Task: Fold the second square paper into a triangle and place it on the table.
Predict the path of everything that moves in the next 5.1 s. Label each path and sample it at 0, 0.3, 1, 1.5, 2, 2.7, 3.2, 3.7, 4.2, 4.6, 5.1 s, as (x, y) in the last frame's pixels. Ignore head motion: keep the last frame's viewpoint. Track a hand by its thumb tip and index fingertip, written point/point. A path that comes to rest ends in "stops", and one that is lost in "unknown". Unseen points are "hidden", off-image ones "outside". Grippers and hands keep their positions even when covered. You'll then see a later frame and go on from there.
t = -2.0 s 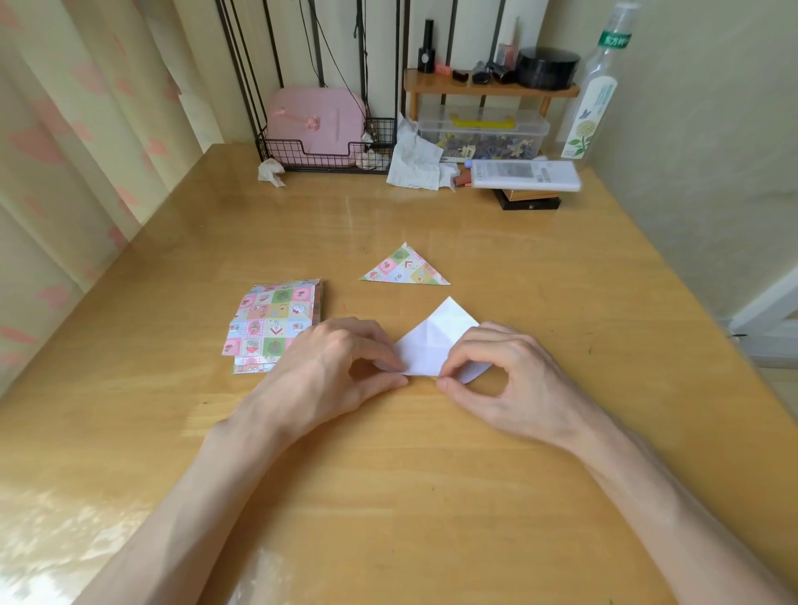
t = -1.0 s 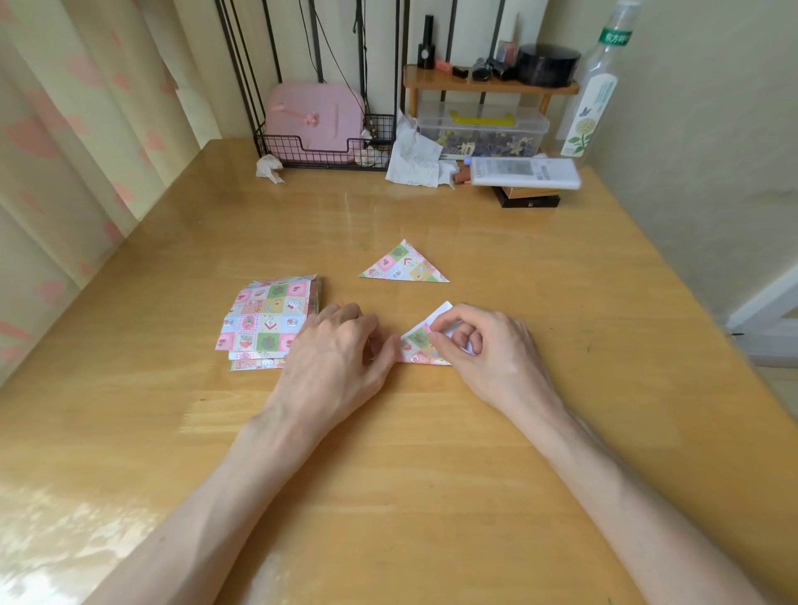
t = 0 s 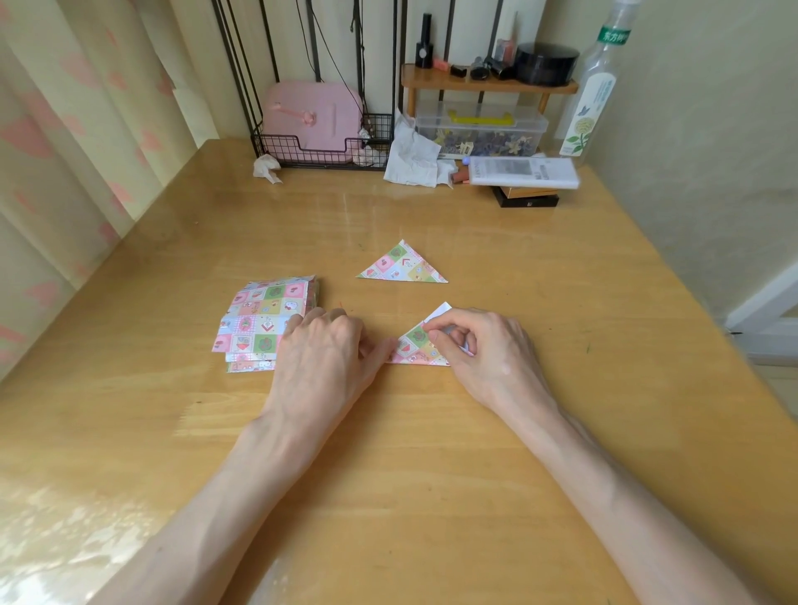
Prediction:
left hand: (394, 344)/(362, 363) (395, 343)/(359, 362) (386, 341)/(361, 350) (382, 343)/(361, 353) (381, 343)/(362, 344) (361, 336)/(394, 343) (396, 345)/(391, 344) (381, 344)/(394, 345) (395, 344)/(392, 346) (399, 350)/(395, 346) (403, 351)/(396, 346)
right hand: (435, 330)/(429, 331) (436, 331)/(430, 333) (436, 330)/(432, 333) (436, 331)/(431, 332) (437, 330)/(432, 334) (439, 333)/(435, 336) (438, 331)/(434, 335) (437, 331)/(433, 335) (438, 332)/(434, 336) (440, 334)/(433, 336) (403, 353)/(433, 337)

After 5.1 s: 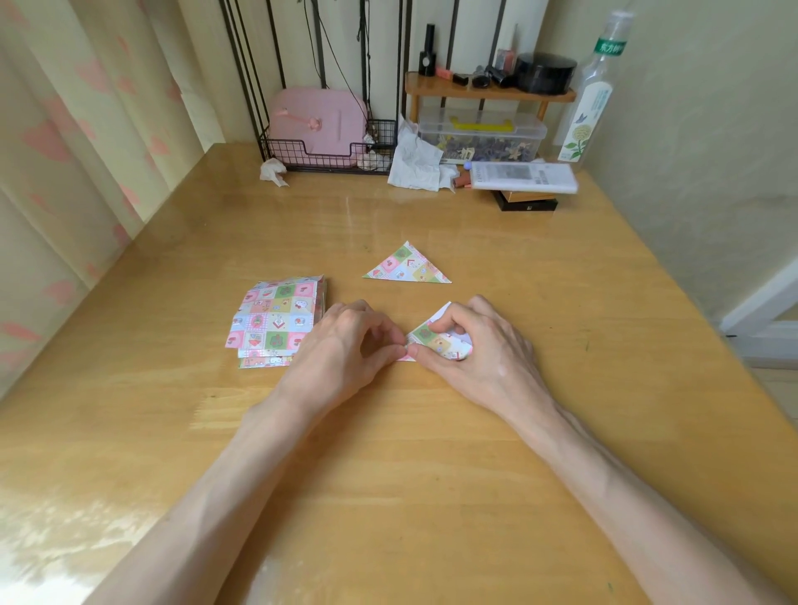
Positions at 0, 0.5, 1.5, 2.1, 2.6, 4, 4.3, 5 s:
left hand: (409, 348)/(403, 344) (400, 350)/(403, 346) (388, 353)/(406, 344) stops
right hand: (410, 349)/(438, 335) (405, 349)/(435, 332) (393, 351)/(435, 335) (389, 348)/(436, 336) (392, 347)/(426, 302) (433, 349)/(472, 290) (443, 347)/(488, 286) (456, 350)/(515, 275)

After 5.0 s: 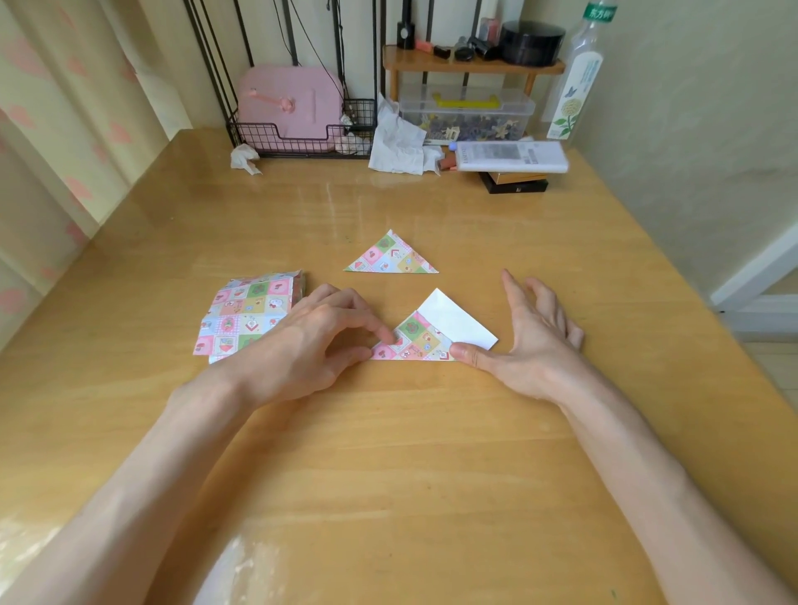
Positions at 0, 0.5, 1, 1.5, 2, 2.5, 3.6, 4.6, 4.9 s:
patterned origami sheet with white back: (433, 332) (425, 332) (418, 337) (414, 335) (407, 334) (412, 334) (434, 330) (427, 328) (420, 311)
left hand: (369, 351)/(397, 338) (372, 351)/(399, 340) (373, 350)/(395, 340) (371, 351)/(378, 342) (342, 319)/(370, 321) (384, 351)/(380, 333) (402, 351)/(397, 341) (391, 328)/(389, 326) (398, 334)/(405, 321)
right hand: (446, 345)/(506, 262) (434, 313)/(436, 310) (395, 337)/(410, 331) (370, 350)/(404, 336) (357, 349)/(400, 332) (369, 356)/(401, 333) (419, 355)/(449, 332) (458, 312)/(451, 301) (426, 337)/(431, 315)

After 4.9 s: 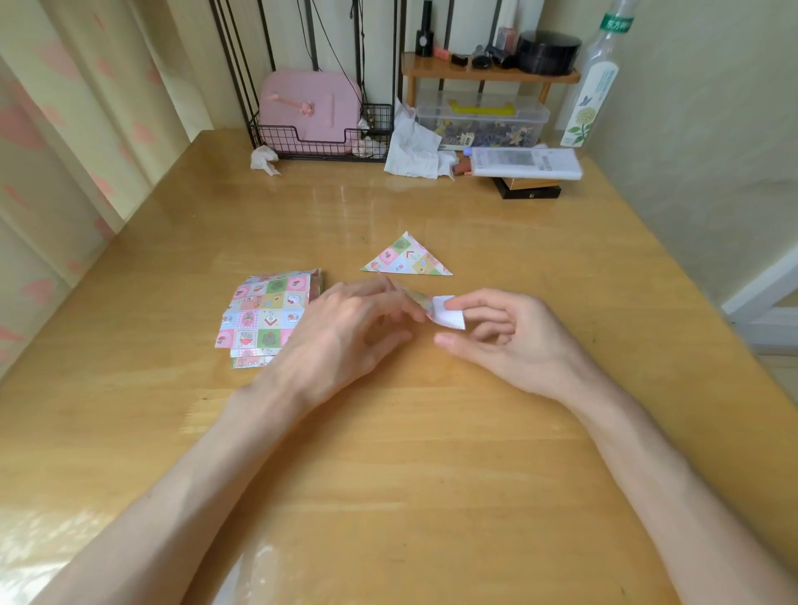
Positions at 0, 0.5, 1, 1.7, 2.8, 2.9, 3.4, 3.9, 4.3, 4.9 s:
patterned origami sheet with white back: (436, 311) (415, 331) stops
left hand: (414, 333)/(422, 320) (402, 345)/(406, 346) (411, 360)/(409, 358) (419, 366)/(407, 351) (425, 365)/(414, 348) (426, 366)/(413, 348) (425, 369)/(409, 339) (421, 391)/(408, 333) (418, 402)/(408, 333) (423, 372)/(408, 335)
right hand: (442, 336)/(446, 316) (438, 364)/(427, 359) (424, 353)/(426, 355) (426, 357)/(425, 351) (416, 353)/(423, 342) (416, 353)/(423, 342) (405, 350)/(425, 336) (391, 359)/(423, 334) (385, 365)/(420, 334) (400, 353)/(423, 336)

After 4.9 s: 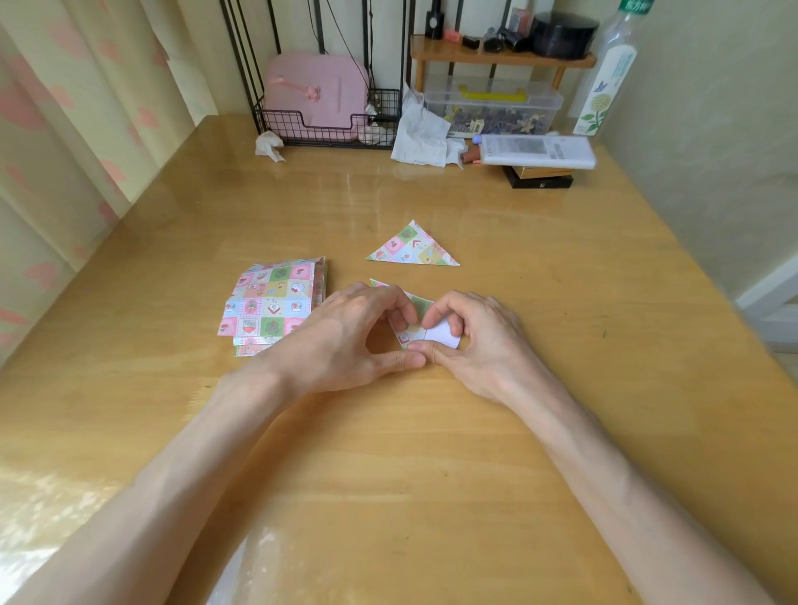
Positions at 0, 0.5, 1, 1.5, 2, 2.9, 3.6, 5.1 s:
left hand: (428, 363)/(414, 325) (428, 360)/(414, 320) (428, 362)/(416, 321) (429, 360)/(415, 319) (394, 363)/(411, 311) (376, 347)/(411, 309) (423, 353)/(412, 314) (395, 329)/(415, 328)
right hand: (405, 344)/(428, 327) (418, 343)/(428, 327) (427, 344)/(427, 322) (424, 337)/(425, 322) (399, 352)/(423, 326) (403, 353)/(424, 330) (426, 345)/(431, 328) (467, 362)/(466, 357)

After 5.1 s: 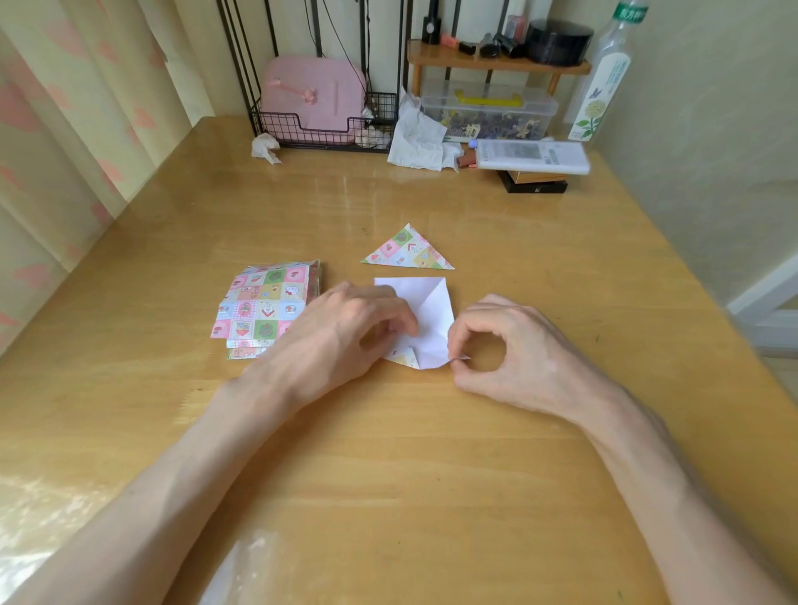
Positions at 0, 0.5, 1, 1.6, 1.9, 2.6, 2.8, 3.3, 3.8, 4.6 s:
left hand: (390, 333)/(409, 332) (402, 357)/(390, 354) (407, 331)/(372, 348) (409, 330)/(372, 350) (403, 330)/(373, 344) (401, 336)/(385, 329) (405, 337)/(404, 334) (405, 343)/(403, 332) (391, 347)/(406, 328) (337, 330)/(406, 330)
right hand: (461, 366)/(459, 361) (441, 344)/(440, 351) (433, 331)/(431, 327) (435, 328)/(429, 332) (435, 326)/(425, 331) (434, 329)/(422, 330) (429, 332)/(419, 332) (407, 338)/(420, 329) (398, 342)/(417, 327) (379, 348)/(417, 330)

